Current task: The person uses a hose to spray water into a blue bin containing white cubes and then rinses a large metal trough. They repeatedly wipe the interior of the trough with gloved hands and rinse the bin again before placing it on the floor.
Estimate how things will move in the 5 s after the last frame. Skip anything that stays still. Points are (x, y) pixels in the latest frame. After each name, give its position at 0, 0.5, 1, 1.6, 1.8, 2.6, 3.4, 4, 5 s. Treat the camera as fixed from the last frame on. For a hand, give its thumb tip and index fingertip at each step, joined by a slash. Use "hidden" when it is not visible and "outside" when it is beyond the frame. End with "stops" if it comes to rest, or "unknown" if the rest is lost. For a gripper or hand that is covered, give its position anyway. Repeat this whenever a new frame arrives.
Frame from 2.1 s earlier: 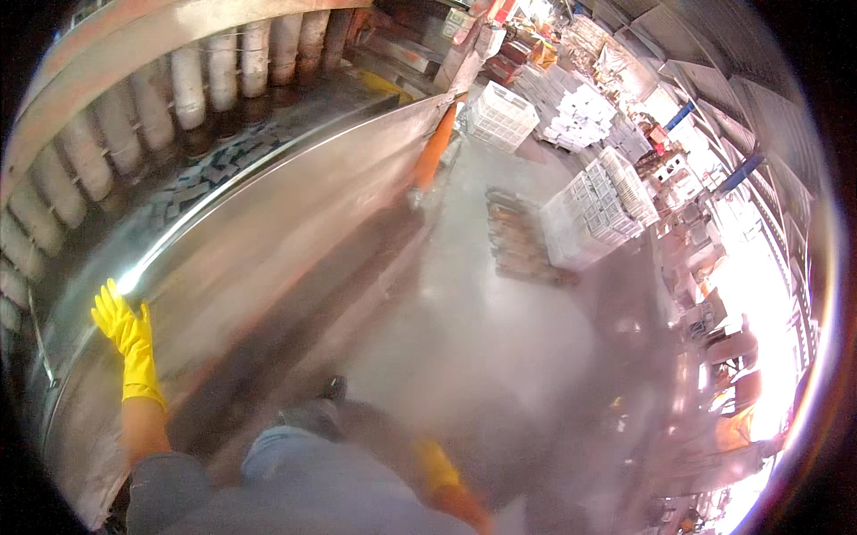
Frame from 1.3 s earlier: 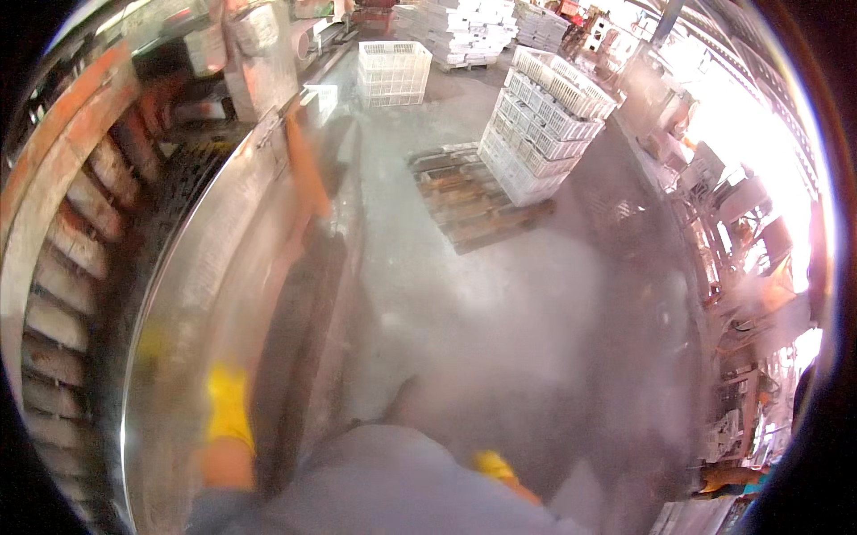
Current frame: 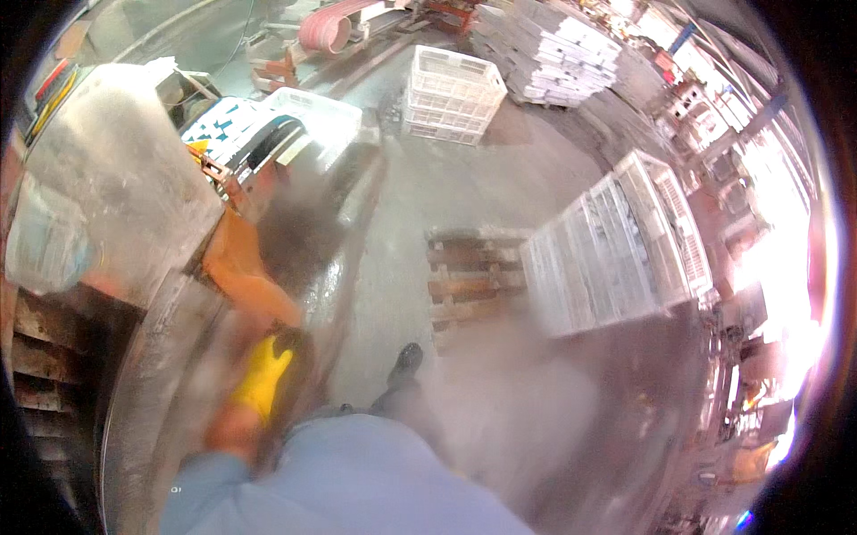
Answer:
metal spray gun with hose: hidden (117, 84) (117, 84) hidden hidden hidden hidden (160, 88) (277, 108)
left hand: (292, 354)/(277, 335) (294, 371)/(280, 366) (264, 188)/(243, 178) (178, 158)/(160, 184) (175, 183)/(151, 200) (182, 172)/(166, 187) (185, 174)/(168, 190) (180, 164)/(166, 181) (186, 169)/(172, 184)
right hand: (439, 466)/(440, 463) (515, 300)/(513, 302) (469, 282)/(470, 287) (335, 135)/(340, 134) (273, 135)/(268, 127) (295, 124)/(281, 123) (129, 64)/(125, 76) (182, 67)/(182, 89) (288, 73)/(303, 75)

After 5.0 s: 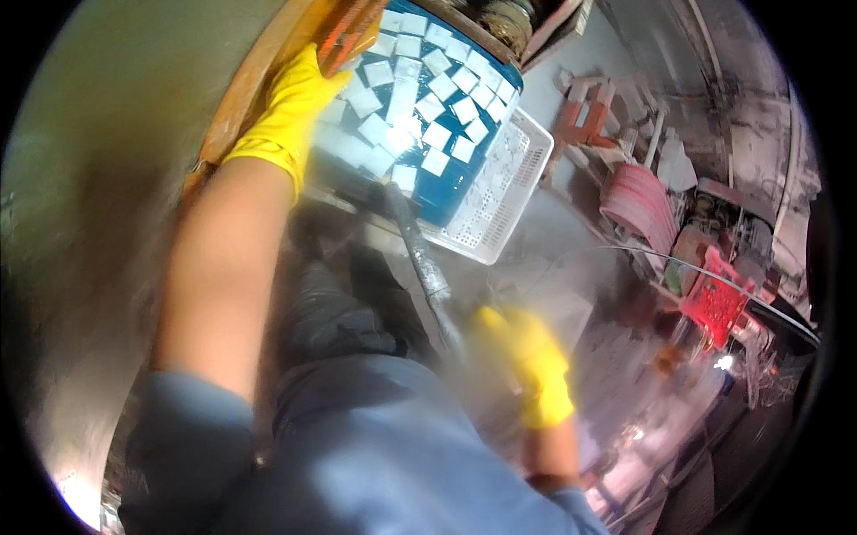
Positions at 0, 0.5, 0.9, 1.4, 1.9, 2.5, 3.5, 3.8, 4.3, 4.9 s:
metal spray gun with hose: (428, 274) (413, 264) (409, 262) (397, 260) (365, 258) (362, 247) (416, 227) (451, 234) (472, 255) (480, 266)
left hand: (348, 73)/(323, 49) (337, 82)/(306, 70) (340, 78)/(307, 68) (342, 75)/(309, 63) (340, 74)/(307, 57) (338, 74)/(306, 63) (330, 73)/(299, 62) (313, 81)/(289, 70) (301, 76)/(281, 67) (282, 79)/(264, 70)
right hand: (480, 316)/(481, 321) (498, 304)/(490, 315) (501, 301)/(494, 313) (499, 305)/(492, 317) (485, 300)/(485, 309) (470, 289)/(468, 302) (477, 301)/(474, 312) (475, 303)/(463, 313) (466, 295)/(456, 307) (469, 291)/(462, 302)

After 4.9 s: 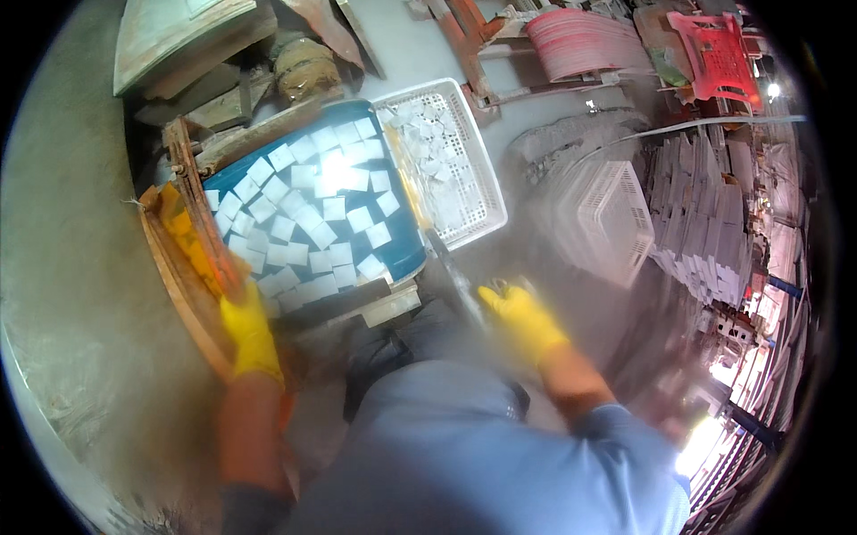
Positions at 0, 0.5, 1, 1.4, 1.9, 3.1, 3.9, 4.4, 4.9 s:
metal spray gun with hose: (462, 288) (449, 251) (452, 266) (444, 237) (346, 118) hidden hidden hidden hidden
bunch of white square tiles: (328, 163) (328, 163) (328, 163) (328, 163) (328, 163) (328, 163) (328, 163) (318, 157) (417, 155)
left hand: (250, 282)/(236, 284) (248, 283)/(234, 283) (246, 289)/(231, 286) (254, 278)/(235, 282) (260, 267)/(240, 272) (237, 276)/(225, 276) (261, 273)/(239, 276) (257, 278)/(233, 284) (255, 279)/(237, 284)
right hand: (479, 296)/(489, 298) (456, 236)/(466, 240) (463, 253)/(473, 272) (455, 223)/(465, 222) (409, 97)/(410, 96) (176, 46)/(163, 29) (301, 217)/(283, 189) (258, 194)/(240, 161) (398, 139)/(390, 110)

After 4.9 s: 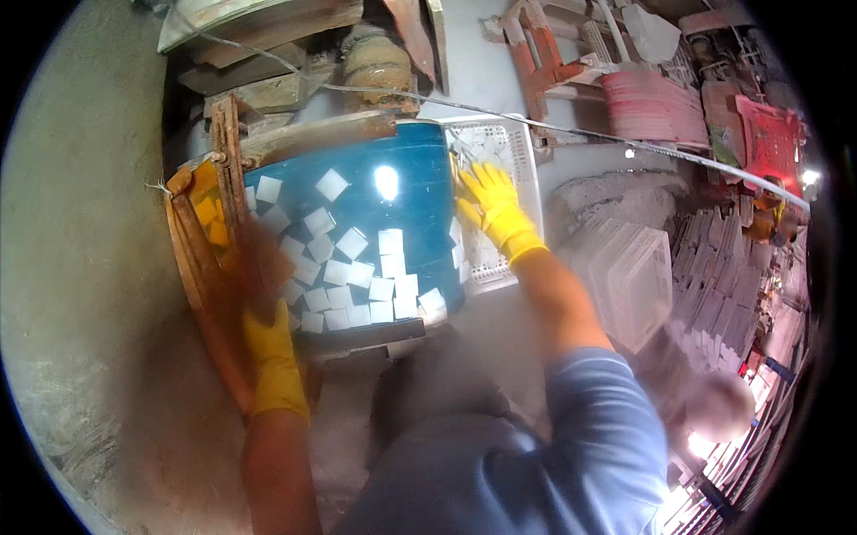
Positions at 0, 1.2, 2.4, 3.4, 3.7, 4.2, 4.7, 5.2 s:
bunch of white square tiles: (466, 214) (481, 182) stops
left hand: (280, 302)/(258, 298) (266, 289)/(253, 284) (265, 298)/(244, 293) (265, 299)/(238, 293) (259, 297)/(220, 297) (282, 305)/(230, 301) (373, 425)/(346, 421) (412, 463)/(403, 464)
right hand: (457, 204)/(458, 172) (472, 284)/(480, 262) (460, 242)/(474, 221) (430, 250)/(451, 233) (429, 249)/(450, 232) (460, 264)/(470, 239) (538, 376)/(550, 363) (490, 356)/(496, 331)

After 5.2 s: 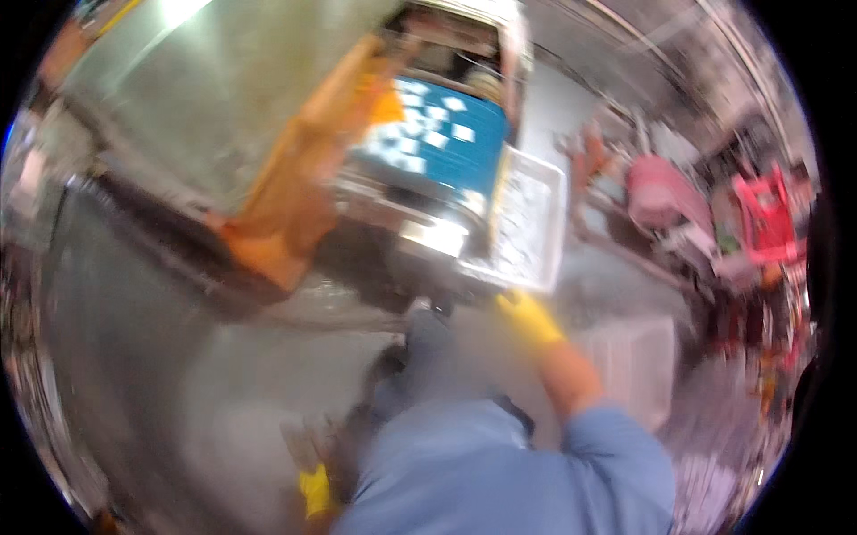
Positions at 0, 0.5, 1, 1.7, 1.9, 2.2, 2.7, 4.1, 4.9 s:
left hand: (320, 459)/(306, 458) (337, 444)/(320, 448) (340, 425)/(323, 433) (357, 439)/(345, 443) (376, 467)/(362, 469) (311, 464)/(310, 473) (221, 423)/(210, 423) (93, 289)/(95, 292) (79, 307)/(81, 317)
right hand: (502, 300)/(511, 293) (500, 320)/(508, 306) (500, 312)/(492, 293) (463, 289)/(462, 279) (368, 281)/(366, 259) (256, 272)/(247, 248) (145, 170)/(142, 138) (112, 149)/(119, 146) (75, 152)/(72, 137)

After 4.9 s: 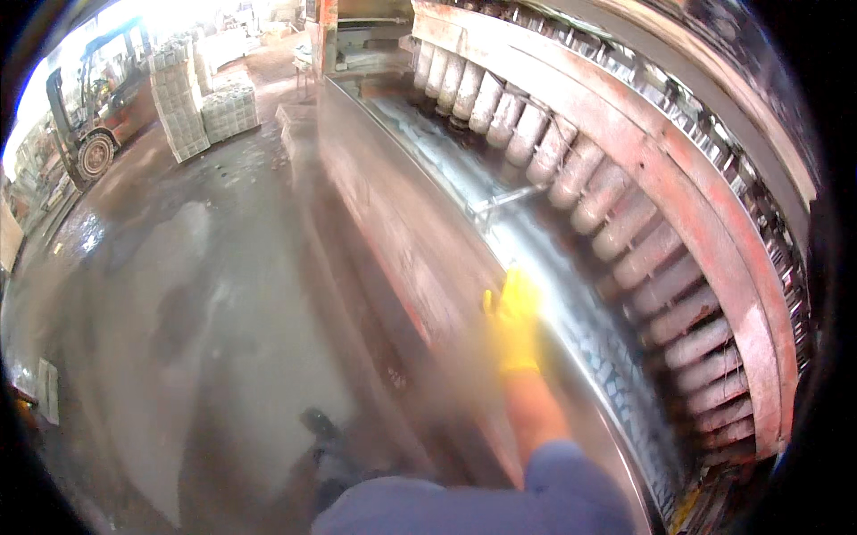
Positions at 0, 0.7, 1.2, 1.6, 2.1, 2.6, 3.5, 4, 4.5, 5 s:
long metal pipe: hidden (403, 152) (403, 152) (403, 152) (403, 152) (407, 153) (413, 169) (411, 169) (403, 173) (400, 175)
left hand: (296, 520)/(278, 516) (222, 302)/(215, 297) (223, 334)/(222, 336) (218, 264)/(218, 267) (290, 148)/(290, 145) (353, 91)/(358, 83) (383, 101)/(387, 98) (381, 100)/(383, 99) (368, 102)/(371, 101) (364, 104)/(365, 103)
right hand: (491, 296)/(519, 269) (398, 190)/(420, 174) (369, 138)/(388, 135) (368, 122)/(387, 132) (373, 114)/(391, 122) (396, 112)/(407, 119) (447, 143)/(451, 157) (438, 145)/(441, 158) (424, 150)/(429, 162) (416, 148)/(419, 159)

